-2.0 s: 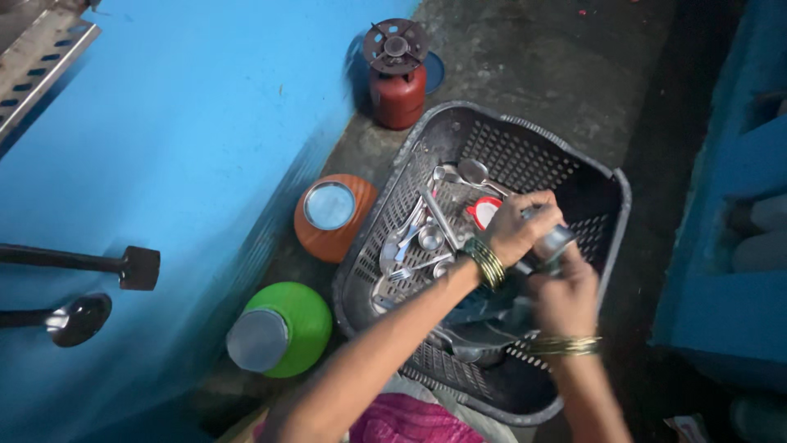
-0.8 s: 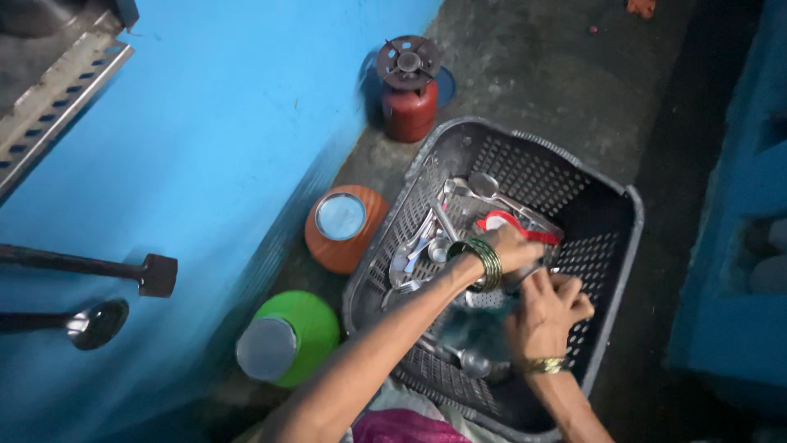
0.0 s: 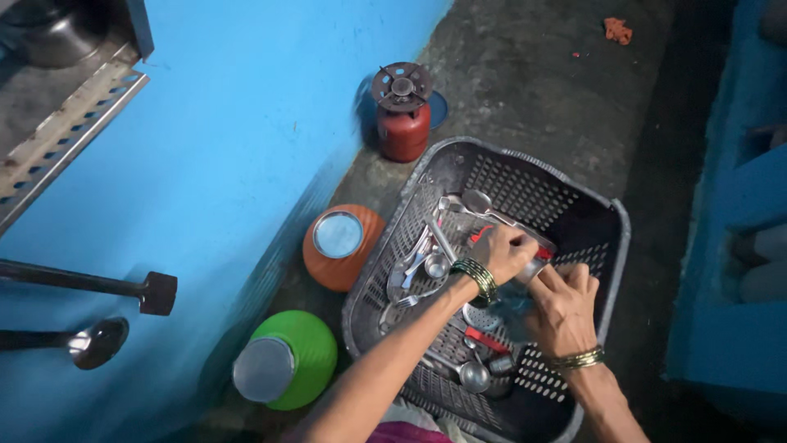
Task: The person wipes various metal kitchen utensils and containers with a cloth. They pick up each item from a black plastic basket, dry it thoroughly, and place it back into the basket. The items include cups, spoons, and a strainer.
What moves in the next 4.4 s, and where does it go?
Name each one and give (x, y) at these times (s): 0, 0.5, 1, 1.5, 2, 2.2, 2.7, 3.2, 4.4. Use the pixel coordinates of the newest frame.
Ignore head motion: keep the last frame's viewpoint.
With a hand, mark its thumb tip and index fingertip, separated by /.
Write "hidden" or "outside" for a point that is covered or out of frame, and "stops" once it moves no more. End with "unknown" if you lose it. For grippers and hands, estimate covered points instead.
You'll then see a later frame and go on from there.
teal striped cloth: (514, 308) (512, 356) (554, 268) (523, 304) (547, 265) (533, 290) (509, 287) (512, 271) (528, 300)
small steel cup: (528, 265) (490, 232) (499, 243) (530, 241) (547, 243) hidden hidden hidden (535, 255)
left hand: (529, 240)/(520, 249) (495, 211)/(502, 218) (498, 210)/(500, 225) (532, 212)/(532, 229) (554, 228)/(551, 238) (547, 251)/(544, 261) (532, 242)/(527, 257) (523, 227)/(541, 236) (519, 245)/(523, 238)
right hand: (535, 312)/(519, 277) (562, 274)/(558, 272) (596, 261)/(594, 266) (566, 247)/(572, 233) (543, 261)/(554, 251) (518, 285)/(533, 274) (505, 294)/(518, 272) (531, 279)/(525, 255) (561, 271)/(560, 241)

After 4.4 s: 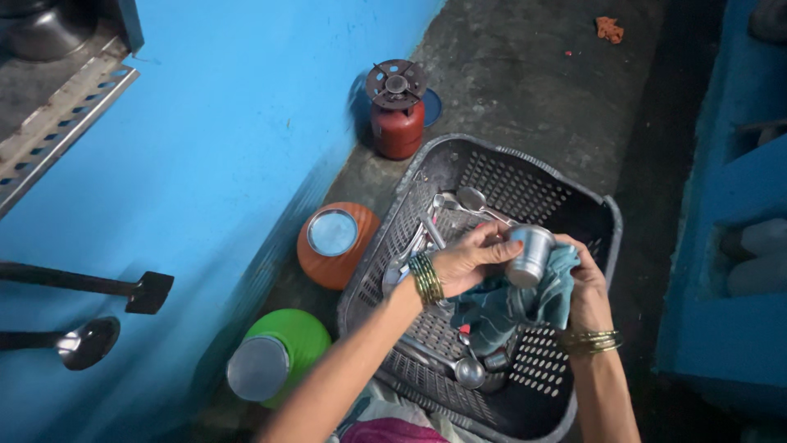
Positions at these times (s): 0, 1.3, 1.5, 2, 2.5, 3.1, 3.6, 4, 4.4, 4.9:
teal striped cloth: (523, 299) (573, 296) (567, 290) (548, 276) (536, 289) (529, 293) (520, 287) (512, 297) (512, 300) (501, 321)
small steel cup: (529, 255) (610, 255) (621, 248) (594, 245) (577, 248) (552, 245) (538, 253) (539, 254) (533, 252) (517, 264)
left hand: (514, 245)/(517, 238) (518, 292)/(528, 284) (520, 279)/(536, 256) (515, 227)/(519, 223) (518, 207)/(502, 236) (521, 232)/(502, 244) (517, 254)/(512, 235) (512, 260)/(528, 258) (517, 260)/(517, 243) (511, 252)/(517, 244)
right hand: (555, 270)/(553, 241) (643, 287)/(581, 222) (659, 278)/(592, 209) (594, 265)/(579, 218) (579, 270)/(568, 246) (554, 278)/(553, 241) (527, 273)/(551, 235) (522, 279)/(545, 238) (517, 281)/(545, 231) (497, 289)/(507, 269)

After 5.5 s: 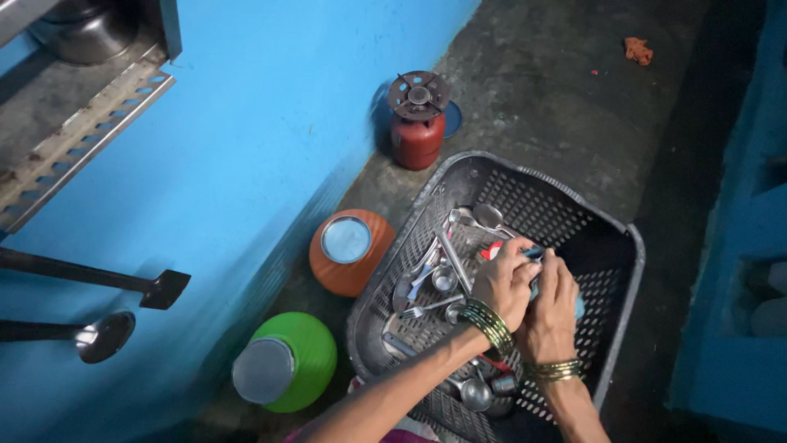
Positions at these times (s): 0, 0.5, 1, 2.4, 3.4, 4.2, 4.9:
teal striped cloth: (541, 295) (564, 284) (560, 292) (485, 314) (538, 308) (537, 287) (501, 341)
small steel cup: (534, 258) (551, 272) hidden (515, 245) (510, 285) (527, 270) (532, 290)
left hand: (533, 265)/(529, 247) (550, 277)/(548, 261) (537, 261)/(539, 255) (498, 226)/(504, 213) (506, 255)/(518, 254) (538, 247)/(533, 250) (530, 249)/(517, 232)
right hand: (518, 295)/(550, 255) (568, 275)/(563, 274) (571, 273)/(554, 272) (512, 308)/(513, 299) (597, 270)/(556, 272) (543, 287)/(553, 281) (526, 296)/(537, 274)

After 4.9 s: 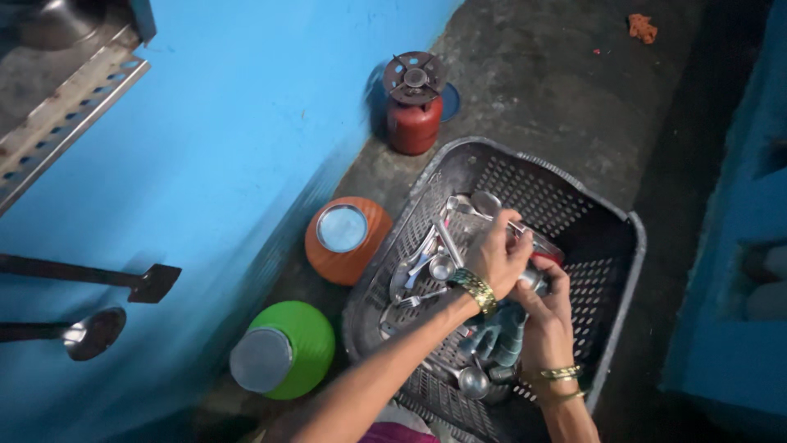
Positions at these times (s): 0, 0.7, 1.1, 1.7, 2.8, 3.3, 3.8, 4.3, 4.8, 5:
teal striped cloth: (498, 330) (475, 381) (467, 393) (465, 398) (470, 415) (461, 382) (509, 319) stops
small steel cup: (530, 279) (486, 311) (459, 338) (479, 310) (421, 329) (421, 323) (420, 317) stops
small steel cup: (502, 373) (502, 373) (502, 373) (502, 373) (502, 373) (505, 376) (509, 379) (507, 352) (496, 349) (496, 341)
left hand: (529, 236)/(516, 219) (483, 292)/(487, 294) (440, 338)/(442, 337) (456, 334)/(464, 335) (409, 355)/(405, 355) (428, 342)/(426, 332) (486, 392)/(489, 365) (501, 404)/(497, 354) (499, 379)/(478, 364) (497, 373)/(479, 359)
right hand: (524, 285)/(535, 262) (486, 331)/(483, 335) (467, 356)/(471, 364) (483, 376)/(467, 363) (421, 367)/(425, 376) (491, 395)/(505, 391) (503, 405)/(503, 400) (516, 380)/(503, 379) (506, 382)/(496, 380) (504, 382)/(495, 378)

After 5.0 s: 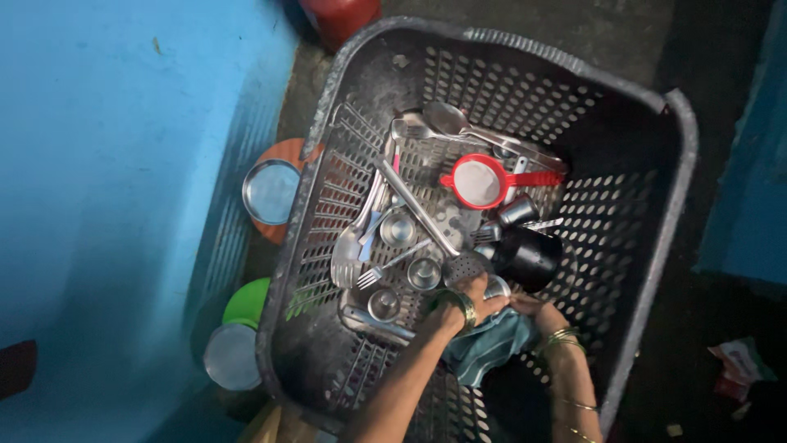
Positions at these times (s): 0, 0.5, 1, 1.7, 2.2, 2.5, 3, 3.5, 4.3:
teal striped cloth: (488, 345) (488, 345) (488, 345) (488, 345) (547, 394) outside outside outside outside
small steel cup: (494, 289) (487, 291) (480, 292) (467, 270) (493, 264) (533, 258) (579, 309) (581, 231) hidden
left hand: (506, 300)/(485, 281) (496, 306)/(485, 276) (488, 308)/(480, 273) (475, 287)/(457, 243) (493, 296)/(497, 238) (527, 292)/(553, 226) (618, 311)/(626, 251) (603, 204)/(599, 216) (628, 217)/(631, 218)
right hand: (516, 300)/(506, 296) (507, 304)/(502, 305) (500, 307)/(499, 302) (503, 309)/(537, 298) (565, 316)/(563, 308) (627, 309)/(636, 287) (551, 391)/(619, 357) (592, 369)/(609, 317) (609, 350)/(603, 325)

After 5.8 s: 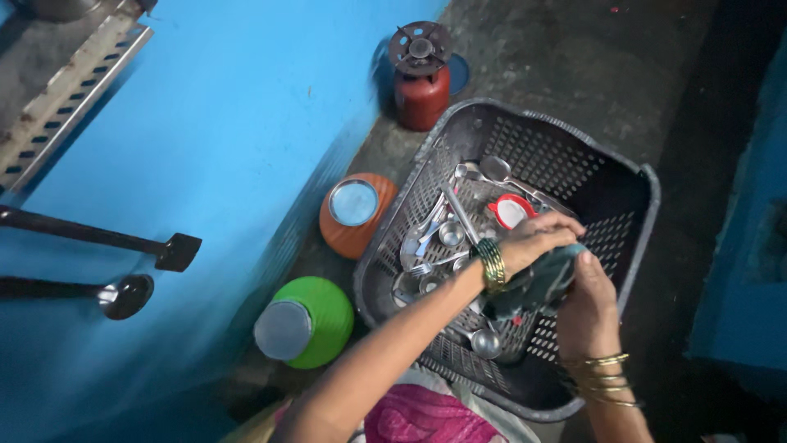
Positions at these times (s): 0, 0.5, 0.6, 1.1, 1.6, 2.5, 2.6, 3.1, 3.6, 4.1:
teal striped cloth: (539, 283) (548, 303) (546, 293) (573, 254) (527, 275) (536, 316) (536, 314) (532, 275) (519, 269) (507, 276)
small steel cup: hidden (566, 251) (562, 247) (535, 244) (529, 231) (537, 232) (534, 226) (529, 220) (509, 221) (535, 224)
left hand: (572, 232)/(581, 234) (578, 254)/(546, 228) (576, 252)/(539, 221) (545, 215)/(533, 221) (555, 203)/(550, 233) (554, 243)/(548, 239) (552, 245)/(545, 229) (502, 205)/(515, 203) (521, 210)/(520, 217) (535, 207)/(534, 221)
right hand: (583, 251)/(559, 241) (593, 229)/(587, 239) (602, 230)/(588, 238) (622, 222)/(611, 226) (534, 238)/(562, 222) (539, 241)/(554, 233) (544, 237)/(557, 228) (546, 235)/(558, 240) (543, 211)/(545, 220) (545, 220)/(542, 228)

